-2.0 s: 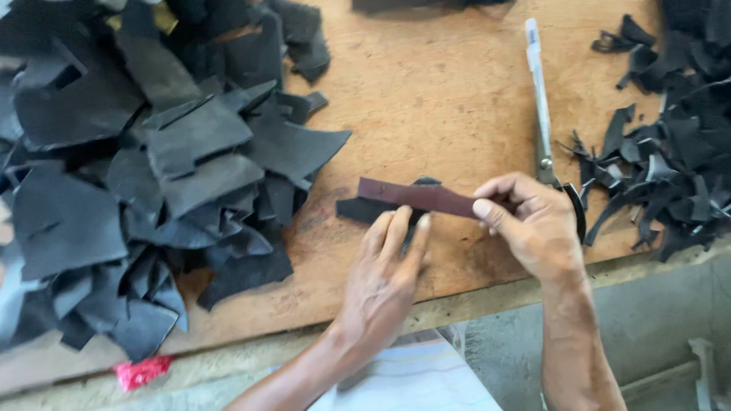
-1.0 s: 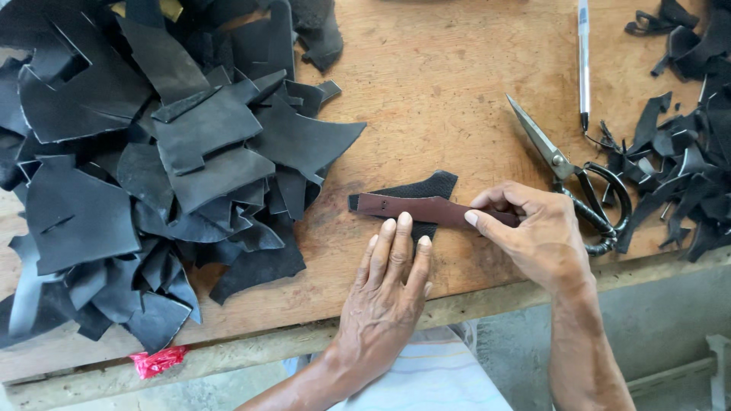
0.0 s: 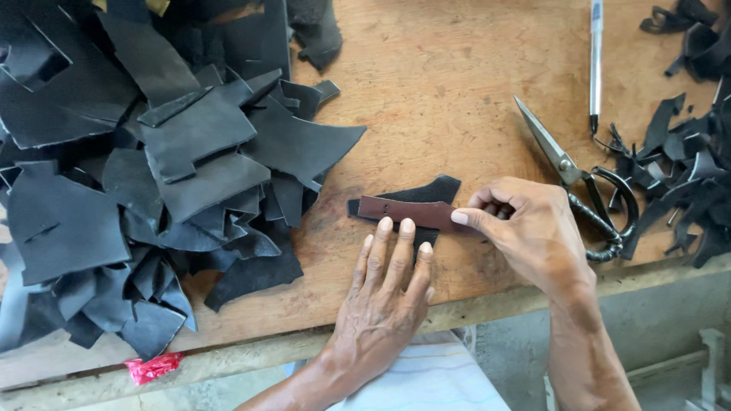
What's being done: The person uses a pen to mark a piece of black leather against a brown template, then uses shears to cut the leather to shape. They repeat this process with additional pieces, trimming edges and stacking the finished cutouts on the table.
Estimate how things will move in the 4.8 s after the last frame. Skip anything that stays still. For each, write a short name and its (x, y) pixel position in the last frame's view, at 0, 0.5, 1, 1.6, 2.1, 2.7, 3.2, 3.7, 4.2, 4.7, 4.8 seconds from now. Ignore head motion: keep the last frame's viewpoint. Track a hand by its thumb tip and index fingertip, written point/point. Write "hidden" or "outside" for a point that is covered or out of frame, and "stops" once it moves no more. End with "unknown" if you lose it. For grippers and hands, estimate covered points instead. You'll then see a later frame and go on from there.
brown template strip: (434, 215) (434, 214) (438, 213) (439, 214) (440, 212) (439, 212) (438, 212) (437, 214) (447, 216) stops
tapered black leather piece: (420, 194) (420, 194) (420, 194) (420, 194) (420, 194) (420, 194) (420, 194) (420, 194) (425, 193) (435, 190) (437, 191)
left hand: (428, 293)/(426, 247) (428, 292)/(426, 246) (426, 291)/(426, 246) (429, 292)/(426, 246) (428, 292)/(428, 244) (429, 293)/(429, 245) (425, 289)/(427, 244) (437, 282)/(427, 237) (438, 243)/(423, 234) (435, 222)/(421, 219) (427, 222)/(417, 198)
right hand: (455, 214)/(470, 211) (459, 212)/(474, 206) (461, 213)/(476, 208) (463, 212)/(477, 208) (463, 211)/(477, 205) (464, 211)/(476, 205) (461, 212)/(476, 204) (460, 213)/(479, 209) (494, 213)/(505, 195) (426, 287)/(446, 246) (424, 286)/(445, 240)

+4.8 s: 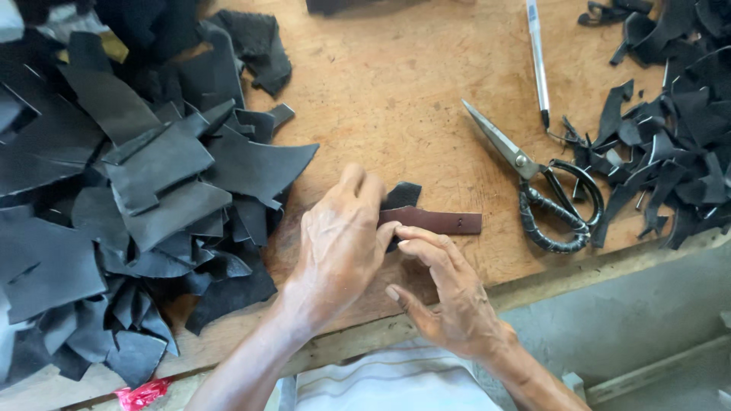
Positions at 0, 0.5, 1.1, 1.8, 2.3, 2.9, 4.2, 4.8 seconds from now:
brown template strip: (411, 219) (415, 219) (404, 211) (398, 214) (398, 214) (375, 214) (363, 215) (392, 216)
tapered black leather piece: (397, 198) (402, 196) (395, 188) (387, 196) (391, 198) (378, 203) stops
rectangular black leather piece: (179, 213) (179, 213) (179, 213) (179, 213) (179, 213) (179, 213) (266, 196) (454, 200)
left hand: (389, 229)/(376, 207) (398, 224)/(384, 198) (384, 224)/(373, 209) (404, 282)/(384, 233) (403, 283)/(384, 234) (405, 279)/(391, 237) (402, 280)/(394, 236) (384, 281)/(382, 233)
right hand: (392, 292)/(404, 245) (392, 288)/(387, 266) (410, 278)/(394, 260) (419, 274)/(397, 261) (421, 270)/(397, 257) (336, 210)/(337, 164) (296, 187)/(286, 164) (486, 211)/(490, 182)

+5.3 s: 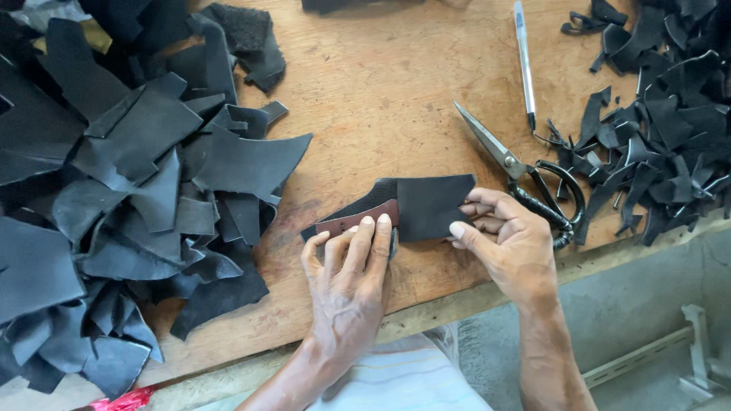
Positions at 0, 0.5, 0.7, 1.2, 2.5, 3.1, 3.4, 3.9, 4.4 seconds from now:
brown template strip: (383, 212) (390, 210) (397, 210) (383, 212) (395, 214) (396, 213) (398, 210) (398, 204) (401, 197)
rectangular black leather piece: (434, 207) (445, 192) (458, 175) (114, 105) stops
pointed black leather piece: (251, 163) (251, 163) (251, 163) (250, 163) (441, 198) (463, 192) (504, 144) (104, 151) (104, 151)
jagged black leather scrap: (254, 43) (254, 43) (254, 43) (254, 43) (254, 43) (254, 43) (254, 43) (254, 43) (239, 35)
left hand: (381, 267)/(382, 220) (378, 267)/(380, 218) (380, 267)/(379, 215) (384, 262)/(381, 220) (392, 270)/(384, 231) (376, 279)/(382, 228) (373, 278)/(380, 224) (372, 274)/(369, 227) (373, 272)/(371, 236)
right hand: (459, 227)/(467, 193) (479, 208)/(483, 178) (494, 185)/(498, 161) (287, 158)/(292, 121) (465, 180)/(455, 170) (496, 176)/(490, 161) (563, 124)/(556, 107) (266, 79)/(239, 32) (265, 41)/(226, 3)

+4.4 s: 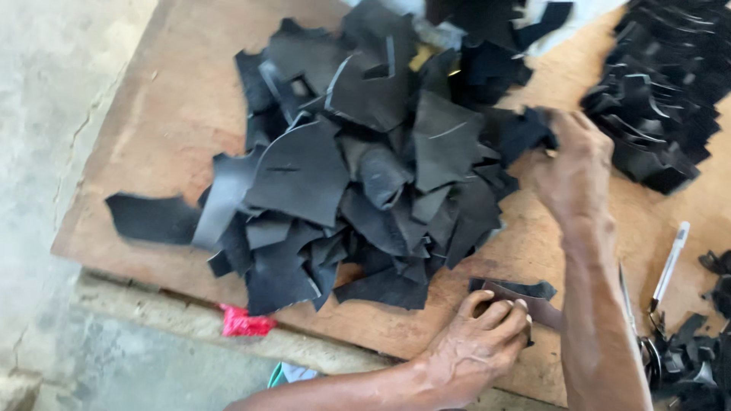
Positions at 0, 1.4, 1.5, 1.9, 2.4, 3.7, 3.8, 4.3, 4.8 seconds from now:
jagged black leather scrap: (523, 132) (507, 283) (500, 270) (485, 300) (495, 255) (492, 256) (492, 258) (549, 294) (541, 337)
long curved black leather scrap: hidden hidden hidden hidden (527, 92) (453, 109) stops
left hand: (502, 356)/(519, 328) (501, 281)/(491, 280) (491, 273)/(497, 248) (467, 277)/(501, 267) (463, 265)/(489, 237) (461, 266)/(489, 226) (476, 267)/(485, 226) (546, 302)/(562, 270) (494, 364)/(527, 351)
right hand: (541, 150)/(542, 115) (526, 314)/(532, 308) (497, 328)/(504, 325) (528, 131)/(549, 112) (524, 94)/(536, 70) (534, 266)/(527, 246) (537, 269)/(526, 249) (599, 312)/(599, 292) (554, 343)/(545, 321)

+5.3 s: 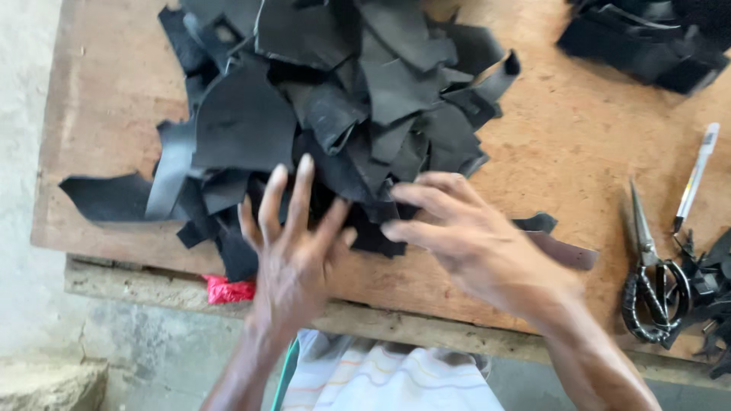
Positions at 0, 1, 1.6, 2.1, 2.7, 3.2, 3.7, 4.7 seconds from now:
bunch of black leather scraps: (428, 148) (441, 66) outside hidden hidden hidden hidden hidden
arch-notched black leather scrap: hidden hidden hidden (338, 33) (312, 110) (429, 135) (337, 91) (337, 91)
flared black leather piece: hidden hidden hidden hidden hidden hidden (399, 224) (399, 189)
left hand: (343, 236)/(347, 209) (305, 180)/(298, 153) (315, 147)/(302, 96) (282, 70)/(278, 56) (315, 63)/(311, 39) (384, 201)/(415, 187) (315, 155)/(298, 106) (393, 197)/(385, 189)
right hand: (421, 245)/(397, 208) (491, 27)/(468, 39) outside (419, 180)/(422, 163) (413, 165)/(408, 124) (483, 118)/(430, 83) (433, 194)/(445, 147) (453, 147)/(444, 121)

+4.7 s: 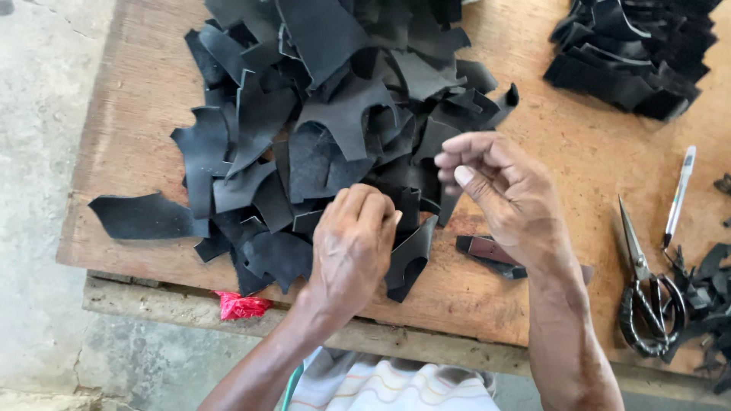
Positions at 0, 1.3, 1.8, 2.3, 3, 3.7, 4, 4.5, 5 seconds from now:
brown template strip: (503, 252) (503, 252) (503, 252) (503, 252) (460, 260) (468, 270) (467, 268) (455, 269) (453, 268)
tapered black leather piece: (497, 264) (497, 264) (497, 264) (497, 264) (515, 266) (518, 276) (520, 278) (512, 251) (512, 251)
flared black leather piece: (405, 208) (538, 244) (587, 307) (575, 329) (631, 314) (560, 296) stops
left hand: (400, 215)/(392, 208) (519, 242)/(553, 210) (602, 285)/(614, 277) (563, 314)/(572, 283) (527, 276)/(541, 252) (532, 281)/(546, 265) (536, 280)/(555, 264) (515, 325)/(523, 280) (507, 330)/(518, 283)
right hand: (456, 169)/(447, 146) (530, 256)/(536, 228) (591, 307)/(594, 287) (572, 325)/(571, 309) (654, 313)/(657, 300) (586, 283)/(578, 267) (586, 282)/(578, 267) (582, 282)/(578, 265) (584, 283)/(583, 269)

